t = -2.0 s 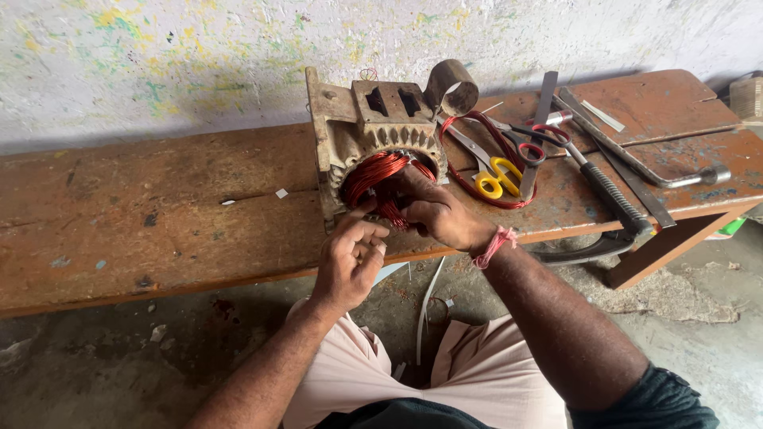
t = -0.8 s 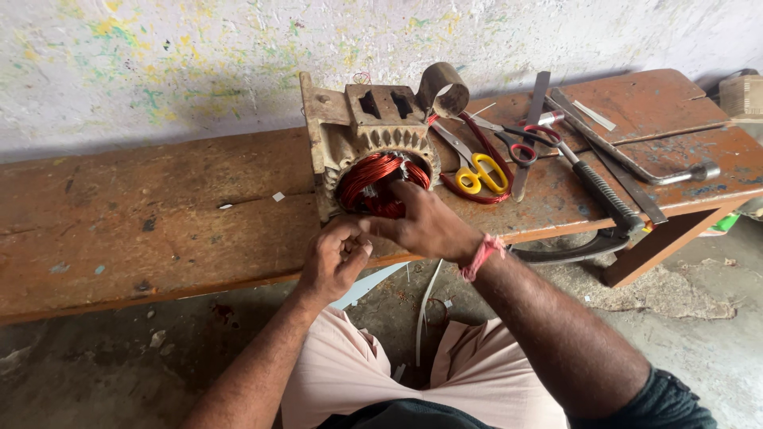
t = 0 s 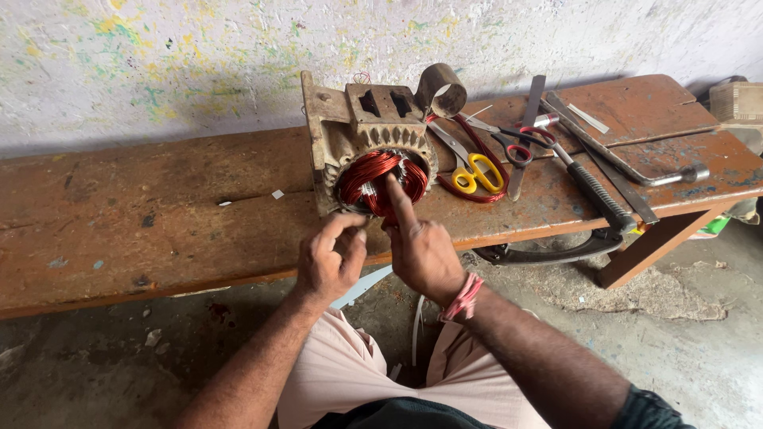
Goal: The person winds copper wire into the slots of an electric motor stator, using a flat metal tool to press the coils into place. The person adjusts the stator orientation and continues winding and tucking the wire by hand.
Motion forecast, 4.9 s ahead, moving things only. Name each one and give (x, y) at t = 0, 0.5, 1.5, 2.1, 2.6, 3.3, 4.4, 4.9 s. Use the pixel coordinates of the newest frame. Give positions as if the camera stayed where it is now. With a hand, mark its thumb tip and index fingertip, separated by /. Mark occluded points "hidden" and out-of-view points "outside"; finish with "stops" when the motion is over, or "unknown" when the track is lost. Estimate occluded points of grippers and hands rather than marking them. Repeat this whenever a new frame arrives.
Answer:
long flat dark metal tool: (526, 137) (526, 137) (526, 137) (526, 137) (526, 137) (526, 137) (559, 134) (691, 88)
copper winding bundle: (385, 209) (397, 214) (391, 215) (389, 216) (381, 218) (383, 221) (375, 224) (376, 225)
left hand: (360, 230)/(364, 221) (367, 230)/(401, 182) (370, 239)/(384, 216) (379, 231)/(385, 201) (390, 250)/(372, 214) (405, 214)/(393, 195) (397, 228)/(392, 201) (398, 228)/(391, 192)
right hand: (394, 227)/(399, 175) (388, 225)/(392, 213) (382, 242)/(389, 239) (385, 229)/(394, 252) (392, 283)/(391, 231) (509, 163)/(507, 166) (557, 136)/(585, 110) (641, 116)/(641, 107)

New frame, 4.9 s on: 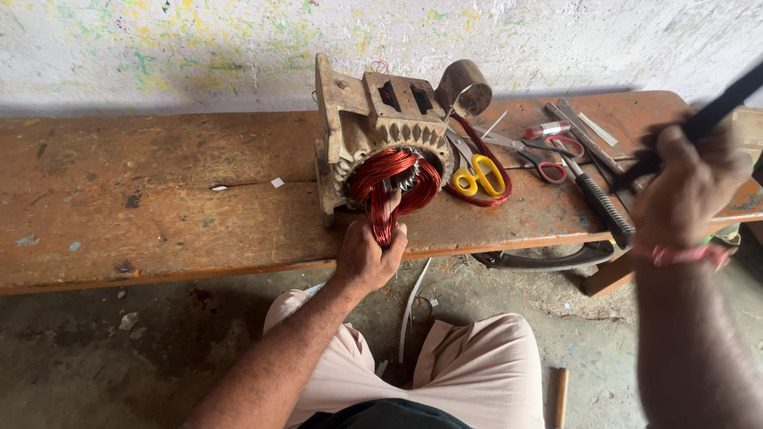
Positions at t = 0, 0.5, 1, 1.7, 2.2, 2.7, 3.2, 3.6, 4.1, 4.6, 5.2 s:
long flat dark metal tool: (715, 111) (535, 298) (508, 236) (474, 263) (462, 297) (479, 296) (411, 273) (428, 305) (498, 309) (500, 256) (501, 242)
copper winding bundle: (380, 222) (384, 222) (375, 219) (386, 221) (390, 218) (379, 219) (379, 224) (387, 222) (395, 221) stops
left hand: (403, 227)/(399, 189) (407, 229)/(400, 191) (400, 233)/(399, 212) (415, 251)/(400, 216) (414, 250)/(404, 215) (401, 229)/(399, 242) (401, 245)/(389, 250) (409, 248)/(396, 222) (421, 242)/(403, 219) (432, 236)/(413, 204) (426, 243)/(418, 211)
right hand: (659, 133)/(659, 124) (438, 196)/(435, 188) (423, 168)/(420, 167) (405, 188)/(400, 187) (414, 226)/(411, 210) (433, 210)/(425, 195) (388, 210)/(398, 200) (405, 243)/(399, 217) (428, 232)/(423, 221) (427, 193)/(423, 180) (429, 183)/(424, 173)

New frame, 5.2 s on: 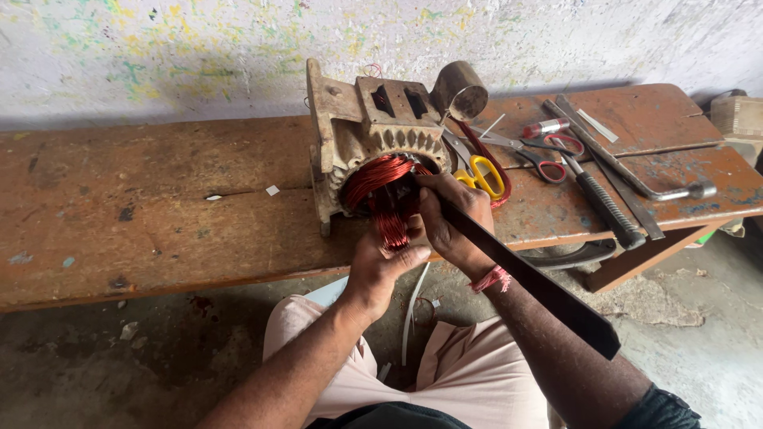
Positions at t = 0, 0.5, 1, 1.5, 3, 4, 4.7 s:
long flat dark metal tool: (501, 255) (504, 257) (498, 254) (458, 328) (437, 323) (474, 270) (442, 319)
left hand: (423, 252)/(414, 217) (432, 254)/(413, 207) (395, 253)/(386, 200) (405, 249)/(395, 203) (402, 251)/(390, 240) (396, 259)/(380, 256) (405, 272)/(389, 209)
right hand: (424, 190)/(419, 179) (427, 192)/(422, 180) (420, 186)/(417, 184) (414, 239)/(406, 225) (410, 273)/(399, 237) (409, 202)/(404, 189) (416, 269)/(403, 236)

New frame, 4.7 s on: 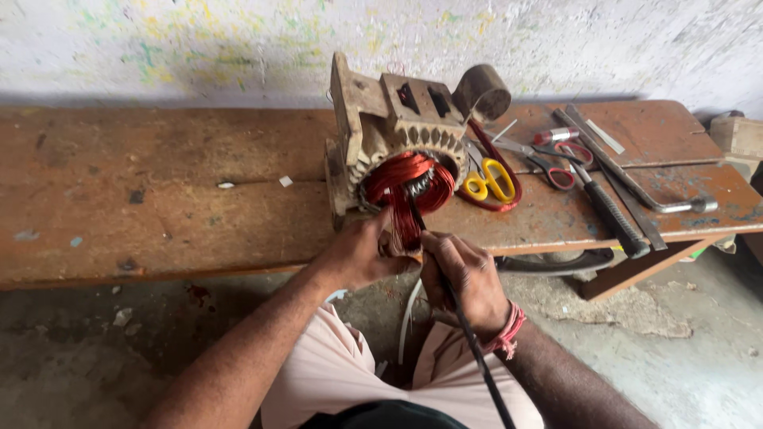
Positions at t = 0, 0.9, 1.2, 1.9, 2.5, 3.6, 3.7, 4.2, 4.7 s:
long flat dark metal tool: (459, 316) (554, 309) (522, 306) (472, 317) (464, 315) (570, 163) (559, 164) stops
copper winding bundle: (405, 224) (406, 225) (403, 223) (399, 218) (401, 225) (398, 227) (397, 227) (388, 224) (399, 226)
left hand: (420, 269)/(406, 205) (415, 269)/(387, 249) (429, 266)/(402, 247) (410, 248)/(400, 224) (409, 253)/(403, 195) (428, 239)/(410, 199) (424, 235)/(413, 193) (421, 248)/(413, 240) (392, 266)/(411, 235)
right hand: (435, 266)/(425, 232) (459, 238)/(450, 230) (455, 225)/(450, 214) (423, 227)/(417, 210) (435, 259)/(428, 228) (557, 160)/(578, 135) (565, 146)/(579, 134) (409, 247)/(405, 181) (415, 247)/(406, 193)

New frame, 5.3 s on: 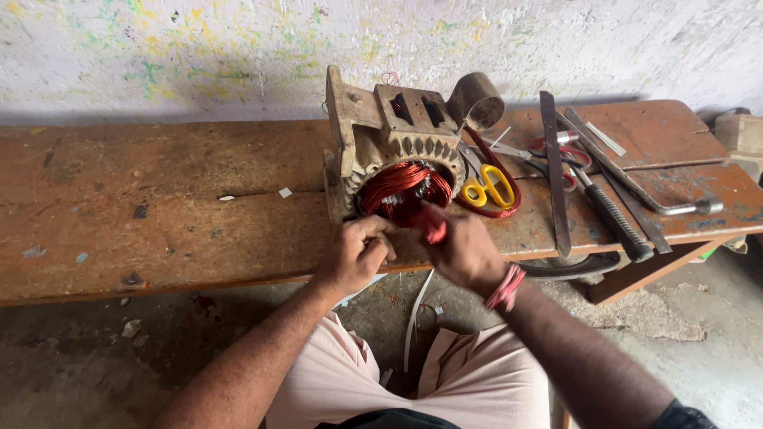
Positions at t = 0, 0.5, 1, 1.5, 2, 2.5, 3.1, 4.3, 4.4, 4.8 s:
copper winding bundle: (429, 226) (424, 228) (421, 231) (406, 236) (409, 231) (402, 227) (411, 229) (304, 149) (309, 127) hidden
yellow-handled scissors: (483, 181) (483, 181) (483, 181) (483, 181) (483, 181) (483, 181) (490, 178) (515, 177) stops
oval loop of copper wire: (483, 172) (483, 172) (483, 172) (483, 172) (483, 172) (483, 172) (500, 163) (530, 183) stops
left hand: (381, 239)/(395, 235) (392, 254)/(399, 207) (410, 268)/(417, 227) (402, 270)/(404, 211) (407, 249)/(399, 240) (392, 254)/(397, 238) (380, 117)/(333, 78) (355, 172)/(342, 149) (336, 154)/(334, 134) (305, 106)/(317, 113)
right hand: (417, 231)/(416, 206) (422, 244)/(421, 203) (420, 235)/(416, 217) (430, 258)/(423, 224) (436, 245)/(426, 230) (427, 247)/(422, 218) (462, 202)/(482, 183) (417, 249)/(434, 198) (394, 271)/(423, 204) (452, 241)/(450, 220)

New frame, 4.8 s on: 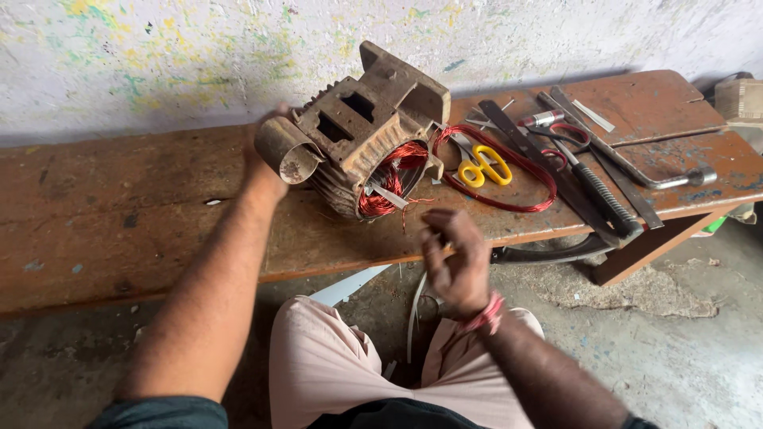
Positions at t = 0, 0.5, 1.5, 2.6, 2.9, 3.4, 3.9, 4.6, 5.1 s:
left hand: (280, 107)/(294, 114) (315, 127)/(320, 130) (324, 122)/(325, 126) (315, 110)/(314, 114) (304, 106)/(302, 110) (379, 212)/(304, 160) (339, 228)/(304, 199) (361, 252)/(352, 199) (228, 142)/(234, 129)
right hand: (425, 229)/(421, 209) (397, 242)/(380, 177) (383, 247)/(394, 192) (387, 200)/(379, 179) (387, 208)/(378, 183) (381, 253)/(378, 181) (361, 248)/(367, 168) (372, 244)/(367, 180) (361, 212)/(361, 192)

